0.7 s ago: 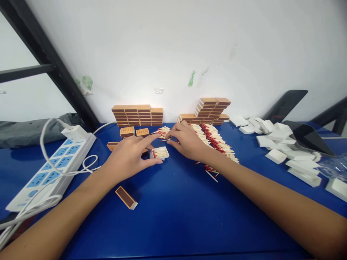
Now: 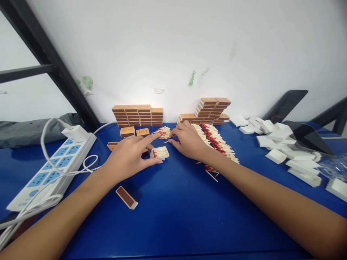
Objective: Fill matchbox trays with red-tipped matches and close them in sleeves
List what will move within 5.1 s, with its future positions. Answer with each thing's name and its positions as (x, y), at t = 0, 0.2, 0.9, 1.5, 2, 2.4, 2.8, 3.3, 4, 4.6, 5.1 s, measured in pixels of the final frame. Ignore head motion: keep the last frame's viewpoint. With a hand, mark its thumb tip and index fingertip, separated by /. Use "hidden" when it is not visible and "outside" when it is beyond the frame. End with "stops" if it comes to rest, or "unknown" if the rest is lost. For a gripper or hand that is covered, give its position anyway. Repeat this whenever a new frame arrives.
red-tipped match: (166, 142) (166, 143) (159, 150) hidden hidden hidden hidden hidden hidden hidden hidden
red-tipped match: hidden hidden hidden hidden (167, 142) (160, 151) hidden hidden hidden hidden hidden
red-tipped match: hidden hidden hidden hidden hidden hidden (172, 138) (167, 142) (165, 143) (166, 145) (168, 147)
right hand: (169, 140)/(171, 139) (170, 139)/(170, 142) (162, 147)/(163, 152) (169, 140)/(164, 138) (169, 139)/(171, 142) (163, 147)/(164, 151) (170, 138)/(169, 140) (169, 141)/(168, 143) (168, 140)/(170, 143) (170, 142)/(171, 145) (171, 142)/(172, 145)

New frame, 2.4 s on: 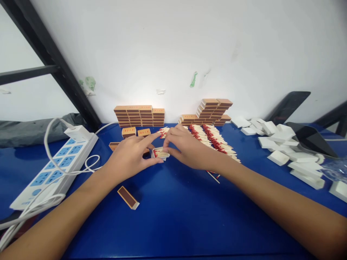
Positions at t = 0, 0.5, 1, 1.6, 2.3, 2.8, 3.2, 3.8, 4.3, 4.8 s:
red-tipped match: hidden (174, 138) (168, 142) (166, 143) (167, 145) (170, 147) (169, 148) (169, 149) hidden hidden
right hand: (165, 147)/(166, 151) (171, 138)/(171, 140) (170, 141)/(170, 143) (170, 140)/(171, 143) (172, 143)/(173, 146) (172, 143)/(173, 146) (168, 142)/(169, 146) (172, 147)/(172, 148) (169, 138)/(169, 139) (168, 139)/(169, 142)

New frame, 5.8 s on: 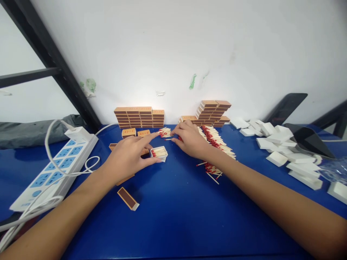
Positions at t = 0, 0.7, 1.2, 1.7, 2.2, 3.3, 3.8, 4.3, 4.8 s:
red-tipped match: (169, 139) (168, 142) (159, 150) hidden hidden hidden hidden hidden hidden
right hand: (172, 138)/(171, 138) (172, 139)/(173, 142) (164, 151)/(164, 153) (164, 152)/(164, 152) (164, 152)/(166, 153) (164, 150)/(166, 151) (166, 152)/(169, 155) (165, 149)/(166, 149) (163, 152)/(168, 154)

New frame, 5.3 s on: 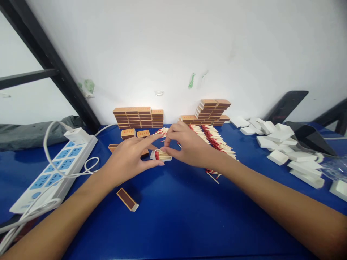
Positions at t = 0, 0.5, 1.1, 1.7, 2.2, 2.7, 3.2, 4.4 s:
white tray filled with matches: (163, 155) (159, 150) (183, 145) (180, 154) (181, 159) (182, 159) (181, 159) (188, 164)
orange matchbox sleeve: (145, 152) (145, 152) (142, 152) (165, 156) (166, 158) (167, 159) (168, 160) (176, 165)
left hand: (163, 164)/(164, 133) (162, 158)/(157, 132) (147, 156)/(140, 151) (164, 165)/(165, 150) (167, 168)/(165, 153) (166, 169)/(168, 155) (166, 172)/(169, 152) (172, 176)/(177, 158)
right hand: (163, 149)/(168, 150) (162, 159)/(160, 148) (186, 152)/(186, 143) (182, 163)/(185, 152) (184, 167)/(182, 156) (186, 167)/(181, 156) (184, 166)/(180, 154) (184, 161)/(182, 162)

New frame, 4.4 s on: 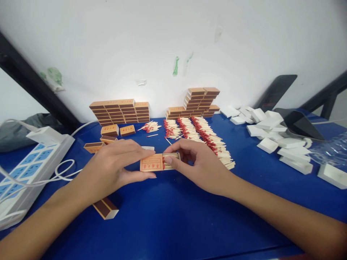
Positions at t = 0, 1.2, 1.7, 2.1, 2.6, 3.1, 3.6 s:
right hand: (165, 157)/(164, 159) (171, 157)/(174, 158) (172, 158)/(175, 162) (171, 159)/(175, 163) (165, 160)/(169, 158) (167, 151)/(169, 152) (163, 159)/(167, 156)

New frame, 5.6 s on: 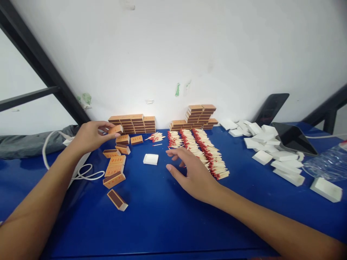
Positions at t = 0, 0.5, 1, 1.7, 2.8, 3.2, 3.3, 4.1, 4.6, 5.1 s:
orange matchbox sleeve: (115, 130) (136, 136) stops
white matchbox tray: (151, 159) (151, 159) (151, 159) (151, 159) (158, 171) (158, 169) (158, 168) (158, 162) (157, 163) (154, 160)
red-tipped match: hidden hidden hidden hidden (179, 148) (174, 150) (173, 151) (161, 162) (157, 164) hidden
left hand: (120, 136)/(115, 130) (141, 141)/(138, 136) (140, 138)/(136, 130) (154, 164)/(161, 156) (154, 179)/(153, 170) (154, 176)/(154, 168) (154, 175)/(153, 167) (153, 169)/(152, 163) (153, 169)/(152, 165) (149, 166)/(148, 160)
right hand: (170, 165)/(166, 155) (172, 164)/(167, 160) (180, 153)/(176, 155) (169, 155)/(173, 156) (183, 147)/(182, 148) (176, 149)/(178, 151) (176, 149)/(178, 151) (165, 159)/(167, 163) (160, 163)/(162, 166) (167, 153)/(170, 156)

